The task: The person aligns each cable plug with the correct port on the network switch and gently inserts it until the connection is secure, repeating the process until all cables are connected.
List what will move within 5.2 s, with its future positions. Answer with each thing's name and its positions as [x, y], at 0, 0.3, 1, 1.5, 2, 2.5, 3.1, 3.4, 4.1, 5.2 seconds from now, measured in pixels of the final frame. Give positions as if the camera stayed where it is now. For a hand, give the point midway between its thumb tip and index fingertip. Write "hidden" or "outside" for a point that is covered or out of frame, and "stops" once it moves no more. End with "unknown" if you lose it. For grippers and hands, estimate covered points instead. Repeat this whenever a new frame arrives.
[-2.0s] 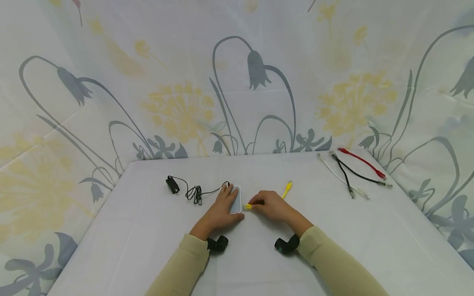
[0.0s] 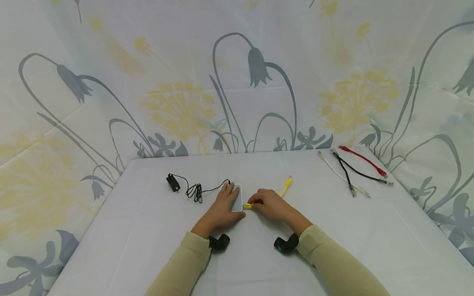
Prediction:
yellow network cable: [284, 193] [283, 194] [284, 194] [284, 194] [281, 195] [281, 194] [280, 194] [281, 194] [282, 193] [272, 203]
right hand: [252, 204] [251, 204] [252, 204] [252, 204] [250, 205] [249, 205] [249, 204] [249, 205] [251, 204] [277, 186]

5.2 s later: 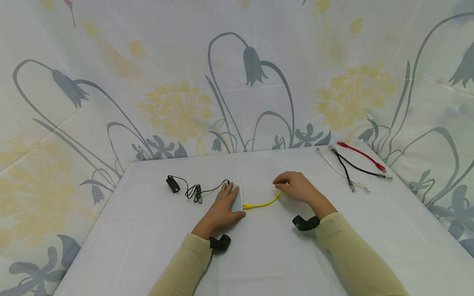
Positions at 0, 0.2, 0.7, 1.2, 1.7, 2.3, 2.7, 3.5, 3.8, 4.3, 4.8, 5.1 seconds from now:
black network cable: [345, 169] [345, 169] [345, 169] [345, 169] [345, 169] [345, 169] [342, 166] [337, 158] [336, 155] [333, 148] [332, 153] [327, 154]
right hand: [276, 184] [283, 181] [298, 176] [312, 172] [325, 171] [334, 172] [337, 175] [337, 158] [337, 155] [342, 147] [341, 143] [333, 143]

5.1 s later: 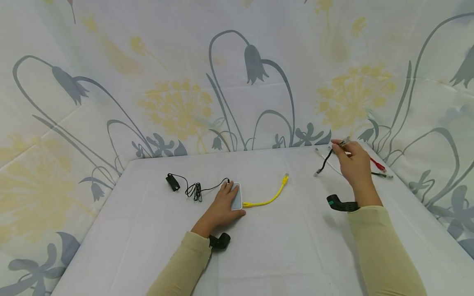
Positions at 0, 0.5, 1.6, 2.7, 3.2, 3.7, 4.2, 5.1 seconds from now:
black network cable: [330, 153] [337, 158] [310, 168] [289, 180] [285, 182] [281, 184] [277, 188] [293, 194]
right hand: [334, 142] [322, 145] [295, 158] [274, 175] [270, 178] [266, 181] [262, 185] [257, 193]

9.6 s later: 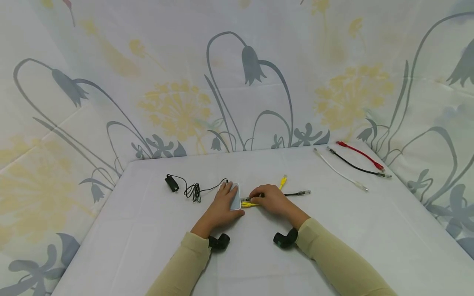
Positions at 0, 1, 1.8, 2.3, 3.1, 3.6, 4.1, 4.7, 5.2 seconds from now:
black network cable: [286, 194] [286, 193] [284, 192] [284, 193] [275, 199] stops
right hand: [251, 198] [251, 198] [250, 198] [250, 198] [255, 196] [261, 190] [270, 182] [288, 174] [302, 170]

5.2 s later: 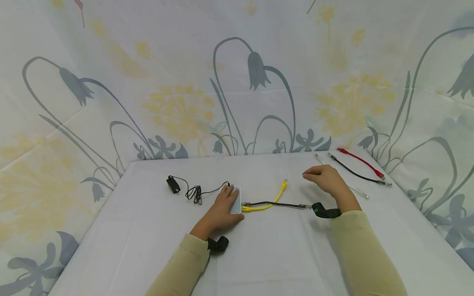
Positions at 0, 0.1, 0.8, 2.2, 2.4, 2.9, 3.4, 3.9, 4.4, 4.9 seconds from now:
white network cable: [350, 187] [350, 187] [350, 187] [350, 187] [350, 187] [350, 187] [335, 179] [332, 175] stops
right hand: [304, 175] [309, 173] [326, 172] [351, 180] [353, 183] [353, 190] [352, 188] [352, 180] [348, 173] [344, 172]

